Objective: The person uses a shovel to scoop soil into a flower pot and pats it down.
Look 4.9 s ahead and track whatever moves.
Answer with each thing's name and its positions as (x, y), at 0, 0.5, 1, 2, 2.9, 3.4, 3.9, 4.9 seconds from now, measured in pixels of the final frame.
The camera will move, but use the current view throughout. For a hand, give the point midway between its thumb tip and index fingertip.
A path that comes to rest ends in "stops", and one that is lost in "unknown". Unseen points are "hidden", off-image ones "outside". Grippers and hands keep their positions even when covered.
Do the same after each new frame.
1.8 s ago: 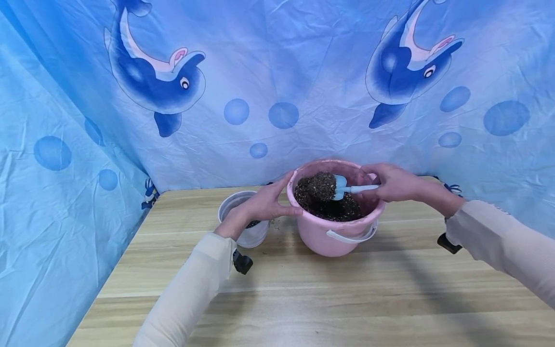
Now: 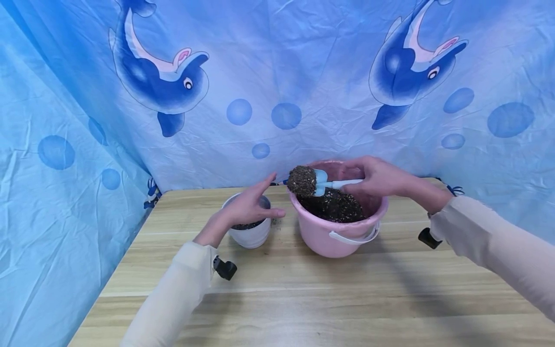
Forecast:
small light blue plastic shovel: (324, 184) (304, 183) (288, 179) (274, 181) (269, 189) (267, 192) (261, 201) (266, 191)
left hand: (275, 191) (264, 193) (250, 195) (242, 201) unknown
right hand: (337, 187) (317, 187) (299, 182) (284, 183) (274, 190) (272, 194) (269, 198) (278, 188)

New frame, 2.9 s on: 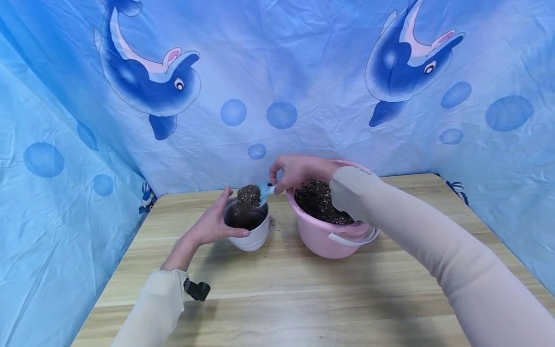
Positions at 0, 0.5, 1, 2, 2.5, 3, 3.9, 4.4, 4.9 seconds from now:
small light blue plastic shovel: (265, 191) (263, 194) (257, 204) (262, 194) (285, 180) (316, 177) (348, 178) (348, 180) (342, 182)
right hand: (270, 192) (268, 196) (266, 201) (274, 190) (299, 179) (331, 176) (361, 180) (361, 182) (356, 180)

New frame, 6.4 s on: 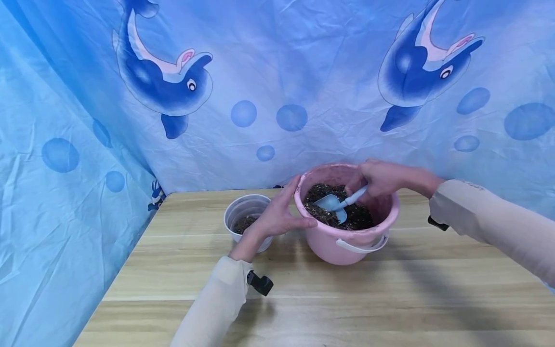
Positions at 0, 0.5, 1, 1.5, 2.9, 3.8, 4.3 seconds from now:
small light blue plastic shovel: (338, 205) (340, 206) (341, 209) (338, 210) (340, 199) (350, 197) (348, 183)
right hand: (353, 202) (354, 205) (354, 209) (350, 212) (349, 202) (364, 200) (362, 190)

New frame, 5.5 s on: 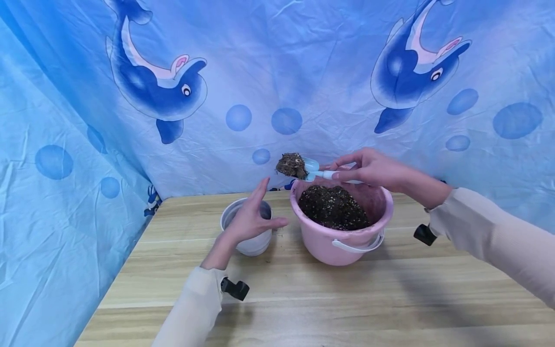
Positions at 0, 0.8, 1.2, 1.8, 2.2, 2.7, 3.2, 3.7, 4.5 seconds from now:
small light blue plastic shovel: (316, 172) (280, 178) (272, 183) (271, 186) (268, 192) (266, 195) (262, 198) (260, 200) (260, 190)
left hand: (273, 198) (246, 199) (238, 202) unknown
right hand: (326, 175) (289, 181) (281, 185) (280, 189) (275, 193) (272, 196) (268, 197) (268, 194) (268, 187)

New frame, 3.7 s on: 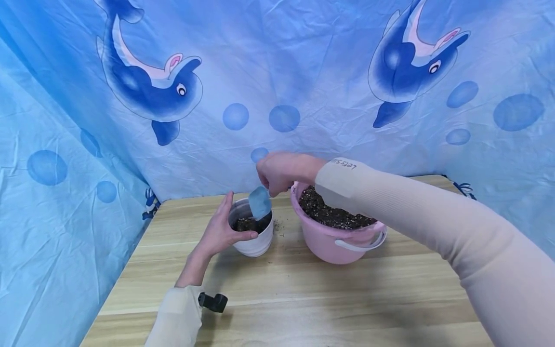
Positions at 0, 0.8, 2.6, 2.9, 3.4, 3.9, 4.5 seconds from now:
small light blue plastic shovel: (261, 199) (261, 189) (344, 189) (358, 191) (368, 186) (359, 181) (350, 177)
right hand: (269, 193) (268, 185) (363, 188) (375, 193) (383, 188) (373, 181) (363, 174)

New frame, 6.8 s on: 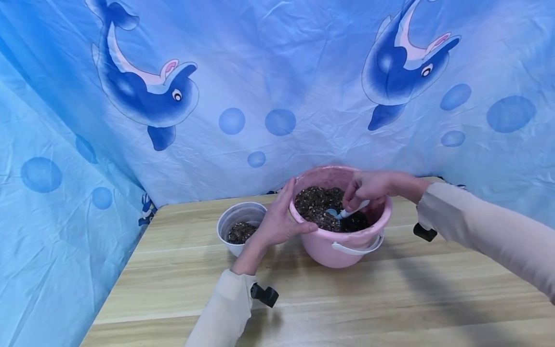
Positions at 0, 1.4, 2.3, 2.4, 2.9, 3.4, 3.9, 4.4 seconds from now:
small light blue plastic shovel: (340, 214) (344, 202) (349, 195) (349, 194) (348, 191) (350, 193) (339, 194) (329, 193)
left hand: (302, 201) (301, 200) (301, 200) (301, 200) (301, 199) (302, 200) (293, 201) (280, 203)
right hand: (345, 214) (350, 200) (360, 196) (360, 194) (358, 196) (360, 198) (350, 198) (339, 196)

